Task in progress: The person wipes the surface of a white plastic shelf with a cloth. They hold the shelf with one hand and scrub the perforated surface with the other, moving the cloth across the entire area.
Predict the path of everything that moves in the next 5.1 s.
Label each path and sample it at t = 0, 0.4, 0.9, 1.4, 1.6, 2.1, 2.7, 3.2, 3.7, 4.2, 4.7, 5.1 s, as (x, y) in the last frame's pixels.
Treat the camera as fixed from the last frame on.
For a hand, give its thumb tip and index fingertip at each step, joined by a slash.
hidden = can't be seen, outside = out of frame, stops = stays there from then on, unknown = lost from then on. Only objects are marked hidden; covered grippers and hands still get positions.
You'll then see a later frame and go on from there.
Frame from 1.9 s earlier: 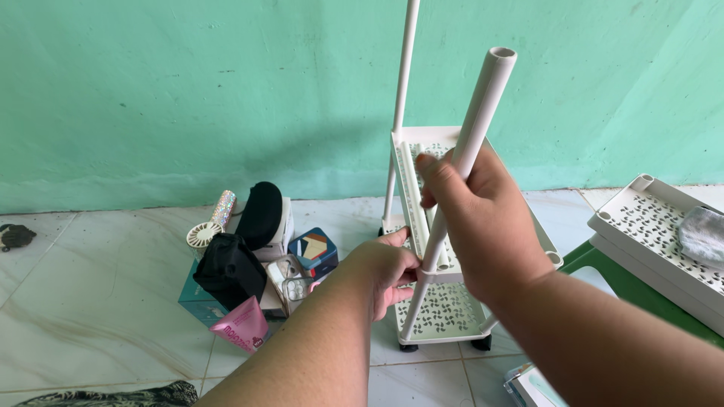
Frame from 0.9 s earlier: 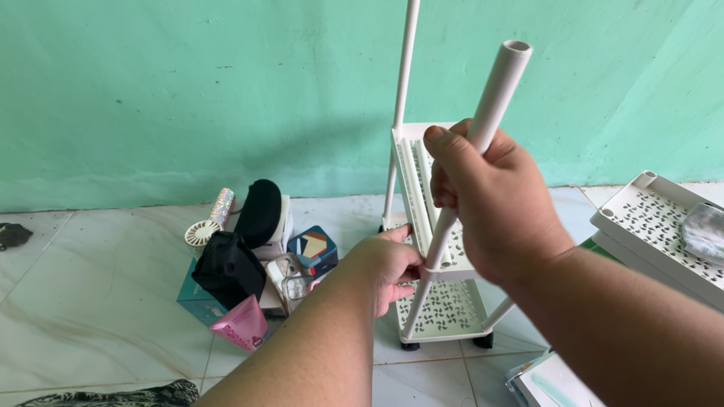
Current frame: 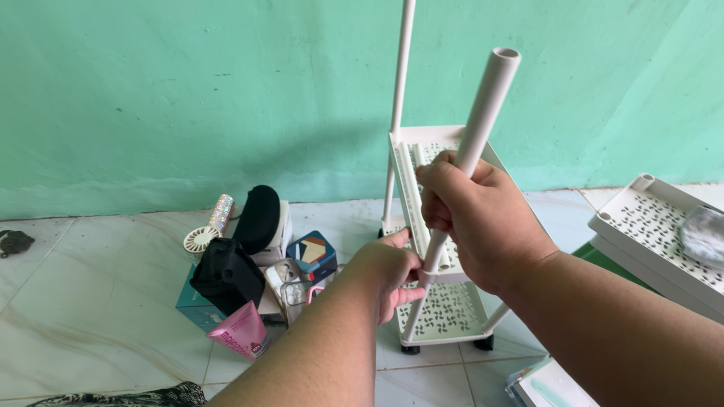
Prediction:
white plastic rolling cart: (447, 265) (450, 261) (460, 261) (434, 238) (439, 231) (446, 227) (445, 227) (443, 221) stops
white plastic pole: (468, 156) (395, 99) stops
white plastic pole: (419, 158) (419, 158) (467, 211) (532, 129) (550, 137) (580, 147) (549, 145) (533, 147) (558, 147) (553, 151) (522, 141) (532, 144)
left hand: (419, 262)/(412, 230) (418, 263)/(402, 233) (415, 252)/(420, 228) (391, 245)/(384, 248) (452, 251)/(439, 257) (429, 235)/(423, 235) (429, 236)/(419, 234) (439, 239)/(446, 250) (443, 244)/(447, 254) (443, 249)/(447, 252) (439, 252)/(387, 219) (441, 247)/(388, 215)
right hand: (423, 173)/(439, 189) (441, 203)/(424, 181) (467, 238)/(450, 223) (511, 143)/(517, 132) (497, 174)/(500, 167) (517, 167)/(513, 172) (491, 186)/(486, 184) (482, 208)/(476, 198) (487, 135)/(491, 146) (484, 140)/(491, 152) (475, 149)/(479, 154) (481, 154)/(478, 164)

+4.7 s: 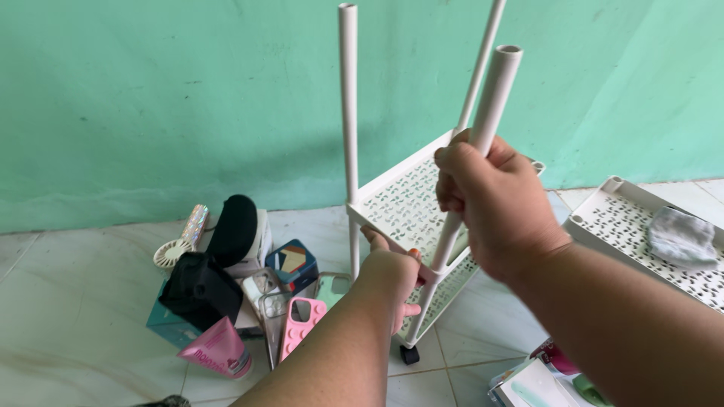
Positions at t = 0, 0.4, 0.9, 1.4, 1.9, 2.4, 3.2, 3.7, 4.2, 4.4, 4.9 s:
white plastic rolling cart: (414, 231) (418, 228) (418, 229) (416, 230) (416, 227) (418, 230) (416, 227) (432, 232) (477, 226) (479, 226) (451, 251)
white plastic pole: (476, 156) (480, 152) (474, 152) (476, 152) (480, 151) (484, 153) (483, 152) (463, 146) (411, 154) (412, 157) (356, 137)
left hand: (415, 259)/(364, 226) (417, 254)/(365, 222) (415, 254)/(365, 222) (412, 260)/(365, 223) (414, 256)/(368, 220) (415, 252)/(368, 222) (414, 250)/(390, 221) (405, 248)/(397, 227) (372, 243)/(369, 232) (376, 251)/(366, 232) (365, 242)/(374, 236)
right hand: (445, 156)/(450, 162) (450, 162)/(448, 172) (427, 188)/(446, 200) (434, 150)/(440, 165) (440, 164)/(457, 179) (441, 159)/(453, 167) (441, 161)/(451, 174) (435, 186)/(433, 177) (379, 195)/(372, 187) (369, 178)/(381, 196) (426, 218)/(414, 217)

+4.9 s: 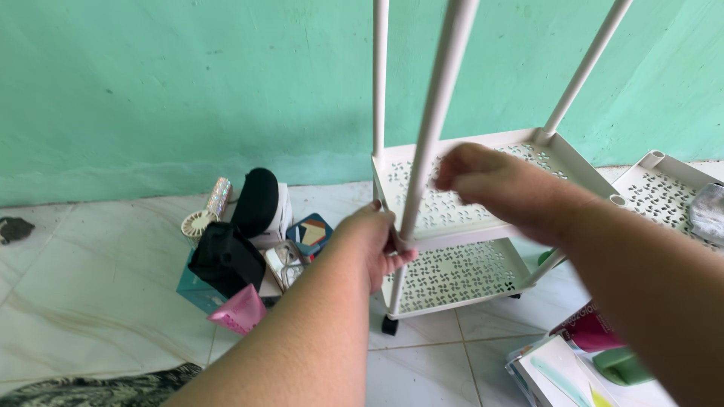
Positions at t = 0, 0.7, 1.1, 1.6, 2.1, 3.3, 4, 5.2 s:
white plastic rolling cart: (475, 226) (472, 218) (489, 231) (483, 217) (484, 212) (494, 204) stops
white plastic pole: hidden hidden (636, 108) outside outside outside outside outside
left hand: (387, 216)/(395, 210) (337, 201)/(332, 217) (467, 262)/(466, 226) (457, 262)/(463, 213) (456, 253)/(462, 210) (498, 270)/(519, 217) (542, 238)/(517, 219) (537, 234)/(511, 217)
right hand: (451, 190)/(439, 190) (472, 245)/(473, 242) (593, 150)/(592, 124) (723, 145)/outside (687, 164)/(690, 147) (650, 154)/(695, 163) (649, 141)/(669, 150) (623, 167)/(644, 173)

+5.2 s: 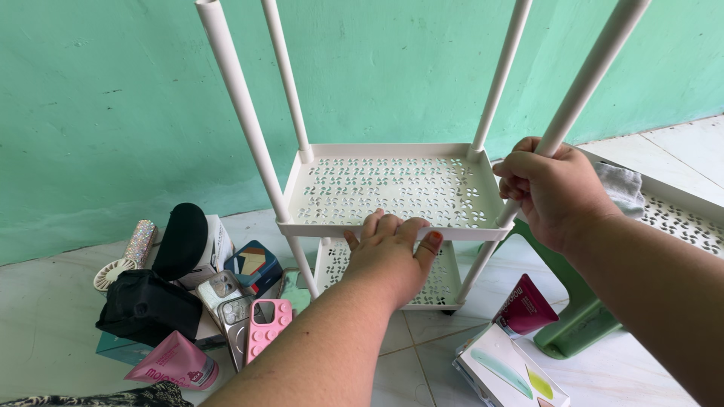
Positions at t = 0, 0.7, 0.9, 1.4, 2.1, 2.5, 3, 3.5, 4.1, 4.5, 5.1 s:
white plastic pole: (568, 111) (571, 110) (564, 115) (572, 113) (570, 111) (577, 112) (568, 110) (565, 109) (571, 108) (550, 115) (550, 115)
left hand: (437, 235)/(420, 221) (441, 247)/(420, 218) (435, 255)/(419, 217) (356, 203)/(353, 231) (387, 259)/(363, 210) (379, 270)/(369, 211) (370, 271)/(367, 212) (371, 275)/(369, 210) (381, 268)/(374, 205) (382, 266)/(369, 203) (377, 249)/(369, 205)
right hand: (499, 162)/(516, 165) (507, 156)/(520, 159) (511, 156)/(520, 161) (500, 160)/(511, 164) (519, 137)/(530, 141) (515, 152)/(523, 153) (516, 137)/(525, 142) (515, 141)/(517, 145) (513, 147)/(520, 142) (619, 239)/(601, 217) (595, 209)/(605, 194)

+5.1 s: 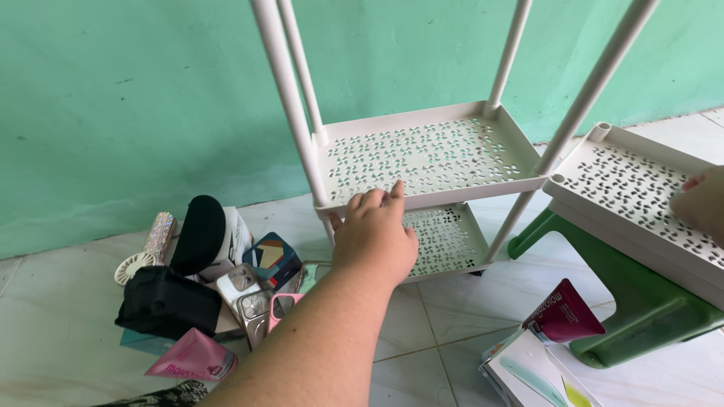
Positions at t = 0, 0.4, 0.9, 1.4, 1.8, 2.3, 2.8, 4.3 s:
white plastic rolling cart: (421, 185) (432, 191) (411, 178) (429, 178) (331, 261) stops
white plastic pole: (293, 102) (291, 112) (291, 98) (289, 89) (260, 96) (260, 96) (260, 96) hidden
white plastic pole: (593, 86) (585, 88) (595, 75) (613, 66) hidden hidden hidden hidden
white perforated shelf tray: (650, 198) (650, 198) (650, 198) (650, 198) (661, 190) (672, 161) hidden hidden
grey cleaning cloth: hidden hidden hidden hidden (706, 194) (653, 165) outside hidden
left hand: (403, 229)/(393, 182) (339, 137)/(306, 140) (330, 137)/(333, 154) (317, 106)/(320, 129) (312, 144)/(271, 156) (380, 175)/(350, 158) outside/(323, 22) outside/(272, 27)
right hand: (642, 187)/(651, 171) (549, 97)/(557, 99) (553, 105)/(559, 113) (564, 94)/(558, 98) (655, 213)/(667, 212) (662, 193)/(662, 190) outside (365, 65)/(324, 60)

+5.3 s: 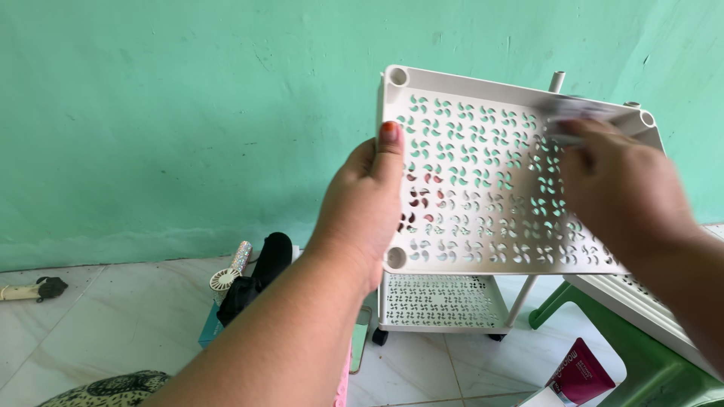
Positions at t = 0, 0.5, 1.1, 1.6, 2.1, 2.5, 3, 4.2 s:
white perforated shelf tray: (515, 179) (498, 168) (492, 128) (479, 138) (469, 142) (455, 155) (451, 160) (504, 188)
grey cleaning cloth: (575, 118) (589, 114) (464, 171) (467, 209) (557, 130) (554, 156) (510, 181) (409, 190)
left hand: (390, 122)/(412, 148) (374, 121)/(406, 143) (333, 100)/(370, 122) (333, 99)/(369, 125) (320, 97)/(363, 124) (331, 108)/(361, 127) (327, 100)/(351, 125) (377, 121)/(395, 145)
right hand: (569, 146)/(568, 125) (563, 151)/(578, 115) (454, 207)/(447, 185) (484, 237)/(449, 201) (525, 165)/(536, 124) (522, 203)/(546, 165) (481, 228)/(494, 173) (429, 258)/(404, 182)

